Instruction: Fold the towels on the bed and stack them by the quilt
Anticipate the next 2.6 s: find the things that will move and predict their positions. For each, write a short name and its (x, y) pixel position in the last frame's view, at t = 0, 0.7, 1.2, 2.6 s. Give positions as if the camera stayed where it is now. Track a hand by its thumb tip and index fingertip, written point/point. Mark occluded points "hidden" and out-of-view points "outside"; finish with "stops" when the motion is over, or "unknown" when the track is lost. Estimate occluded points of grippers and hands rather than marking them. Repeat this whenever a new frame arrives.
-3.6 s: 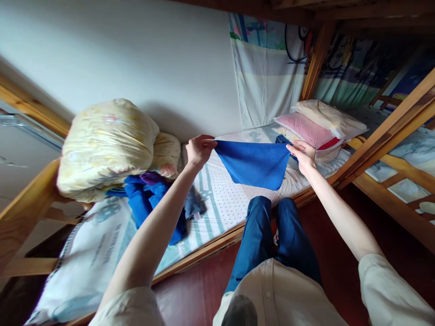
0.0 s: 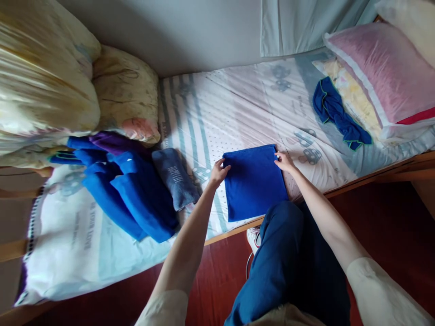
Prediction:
left hand: (230, 165)/(226, 158) (230, 162)/(225, 153) (236, 169)/(231, 158) (237, 202)/(232, 189)
right hand: (275, 161)/(272, 154) (275, 151)/(272, 145) (268, 163)/(264, 152) (284, 194)/(284, 192)

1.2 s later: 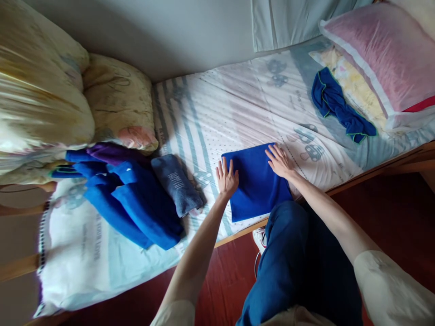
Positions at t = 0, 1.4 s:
left hand: (237, 171)/(231, 159) (240, 204)/(234, 191)
right hand: (268, 162)/(264, 152) (287, 193)/(287, 191)

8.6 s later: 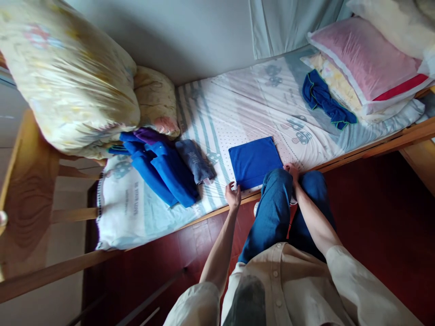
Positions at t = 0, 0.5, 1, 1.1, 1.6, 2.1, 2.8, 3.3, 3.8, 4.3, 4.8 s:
left hand: (238, 184)/(235, 181) (244, 192)/(244, 181) (240, 189)/(244, 180) (238, 188)/(243, 181) (237, 178)/(236, 178) (235, 179)/(234, 182) (235, 181)/(236, 183) (236, 180)/(235, 183) (238, 180)/(235, 184) (237, 184)/(235, 177) (241, 189)/(243, 176)

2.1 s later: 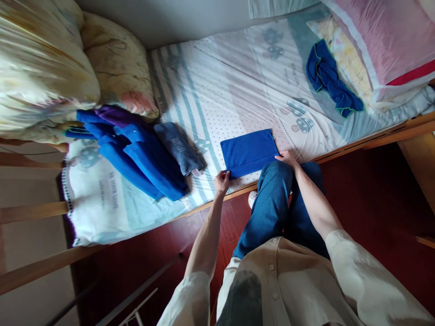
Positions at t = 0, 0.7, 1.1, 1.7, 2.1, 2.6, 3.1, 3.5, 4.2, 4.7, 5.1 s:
left hand: (228, 170)/(228, 172) (228, 172)/(229, 174) (230, 171)/(229, 174) (231, 171)/(228, 174) (230, 176)/(228, 168) (235, 180)/(237, 166) (232, 180)/(237, 168) (230, 179)/(236, 172) (228, 170)/(227, 170) stops
right hand: (276, 156)/(282, 158) (273, 156)/(283, 159) (274, 157)/(283, 159) (275, 157)/(281, 160) (278, 155)/(273, 153) (276, 162)/(270, 162) (275, 160)/(269, 156) (276, 161)/(270, 159) (276, 156)/(279, 159) stops

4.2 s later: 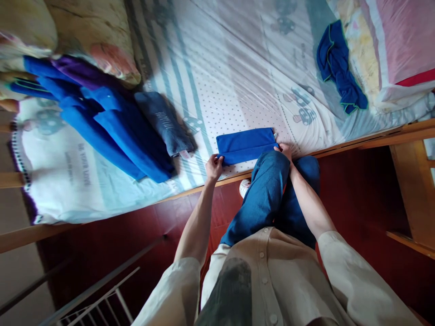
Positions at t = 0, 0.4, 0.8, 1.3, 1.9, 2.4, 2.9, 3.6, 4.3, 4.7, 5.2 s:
left hand: (221, 156)/(220, 156) (221, 157)/(220, 157) (222, 157)/(220, 157) (220, 162)/(218, 156) (231, 167)/(230, 154) (224, 162)/(229, 152) (222, 159)/(219, 157) (216, 154)/(218, 158) (216, 155)/(217, 158) (219, 155)/(217, 156) (226, 152)/(218, 151)
right hand: (274, 146)/(276, 149) (274, 147)/(276, 150) (274, 148)/(275, 150) (274, 149)/(274, 143) (273, 151)/(267, 147) (272, 151)/(266, 146) (272, 149)/(269, 144) (272, 147)/(274, 151) unknown

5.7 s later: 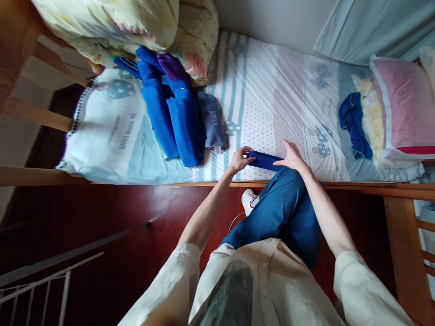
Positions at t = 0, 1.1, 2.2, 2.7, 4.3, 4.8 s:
plain blue towel: (266, 161) (206, 135) (207, 139) (209, 136) stops
blue towel with green trim: (354, 125) (354, 125) (354, 125) (354, 125) (354, 125) (340, 131)
left hand: (255, 158)/(252, 152) (220, 152)/(211, 147) (218, 153)/(207, 145) (228, 163)/(232, 161) (261, 176)/(259, 177) (266, 175)/(267, 175)
right hand: (274, 162)/(278, 140) (184, 132)/(193, 127) (196, 140)/(200, 126) (244, 177)/(245, 169) unknown

